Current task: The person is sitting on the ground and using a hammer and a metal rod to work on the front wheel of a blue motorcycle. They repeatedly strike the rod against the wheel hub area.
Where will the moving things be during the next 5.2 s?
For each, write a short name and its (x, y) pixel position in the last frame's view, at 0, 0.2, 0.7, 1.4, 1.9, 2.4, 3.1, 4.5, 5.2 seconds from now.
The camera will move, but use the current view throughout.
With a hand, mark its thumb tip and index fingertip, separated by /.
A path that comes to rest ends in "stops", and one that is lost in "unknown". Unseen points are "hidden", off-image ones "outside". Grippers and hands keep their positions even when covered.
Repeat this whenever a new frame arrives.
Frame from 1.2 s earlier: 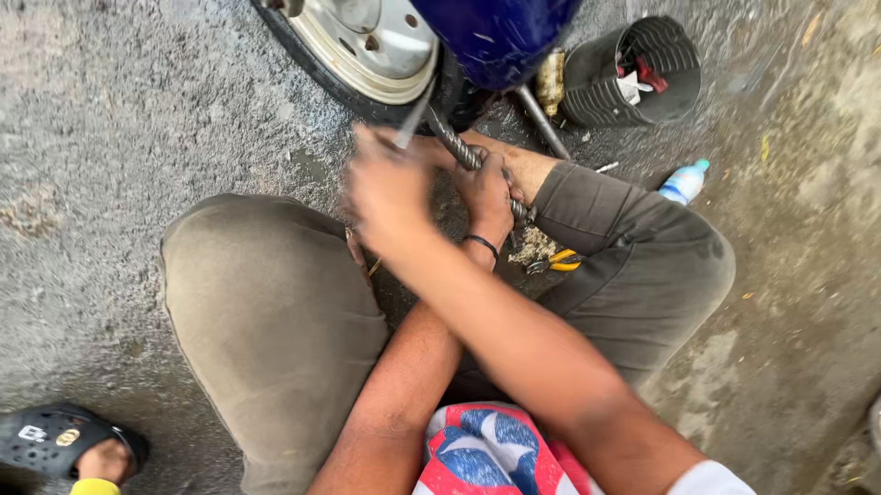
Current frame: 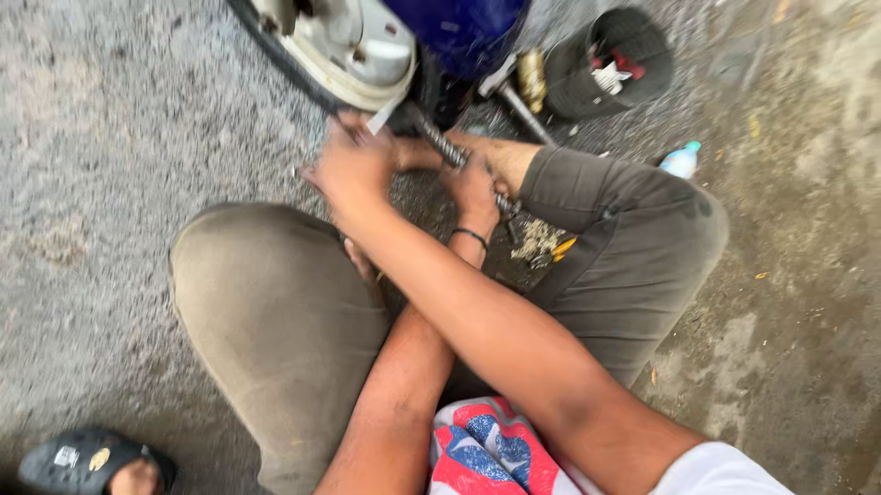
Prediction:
ribbed metal rod: (460, 161) (429, 131) (464, 168) (456, 166) (424, 138) (434, 158) (392, 175) (347, 227) (364, 158)
red-handled screwdriver: (377, 124) (439, 137) (433, 153) (388, 136) (436, 137) (449, 118) (469, 124) stops
metal hammer: (518, 104) (518, 104) (518, 104) (518, 104) (518, 104) (518, 104) (518, 104) (511, 105) (581, 132)
left hand: (480, 147)/(473, 150) (475, 151)/(474, 154) (475, 159)/(482, 162) (476, 154)/(468, 160) (429, 156)/(453, 163) (455, 146)/(462, 155) (414, 168)/(410, 167) (346, 229)/(365, 201) (394, 143)/(392, 129)
right hand: (349, 134)/(354, 125) (422, 148)/(422, 142) (425, 175)/(417, 172) (338, 137)/(343, 134) (428, 163)/(427, 140) (457, 142)/(462, 135) (431, 137)/(439, 127) (507, 137)/(529, 107) (569, 188)/(574, 184)

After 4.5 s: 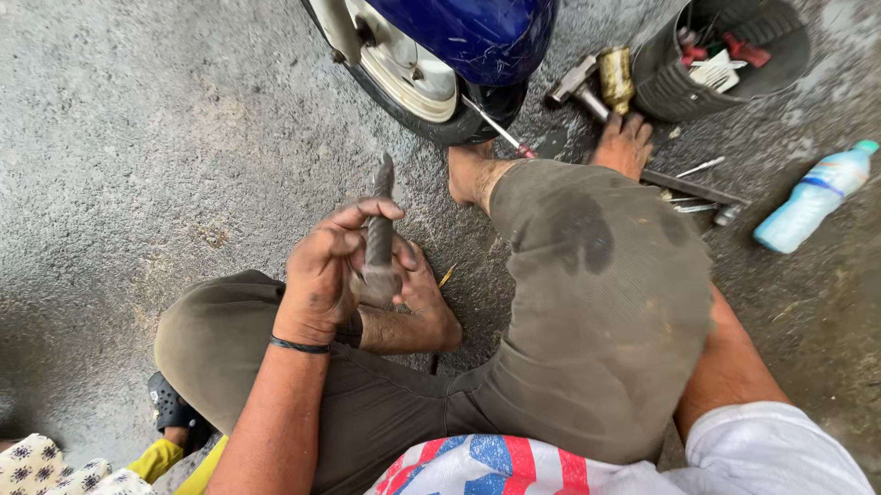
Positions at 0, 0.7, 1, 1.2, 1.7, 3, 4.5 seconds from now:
ribbed metal rod: (380, 231) (390, 169) (423, 146) (442, 150) (447, 144) (450, 154) (440, 124)
metal hammer: (597, 107) (679, 137) outside hidden (428, 271) outside (419, 302)
left hand: (378, 233)/(400, 208) (414, 155)/(420, 142) (448, 133)/(448, 121) (475, 122)/(471, 106) (470, 130)/(470, 116) (481, 123)/(471, 121) (477, 108)/(464, 102)
right hand: (593, 143)/(620, 109) (661, 199)/(668, 194) outside outside (445, 285)/(455, 275) (383, 396)/(393, 382) (449, 295)/(472, 295)

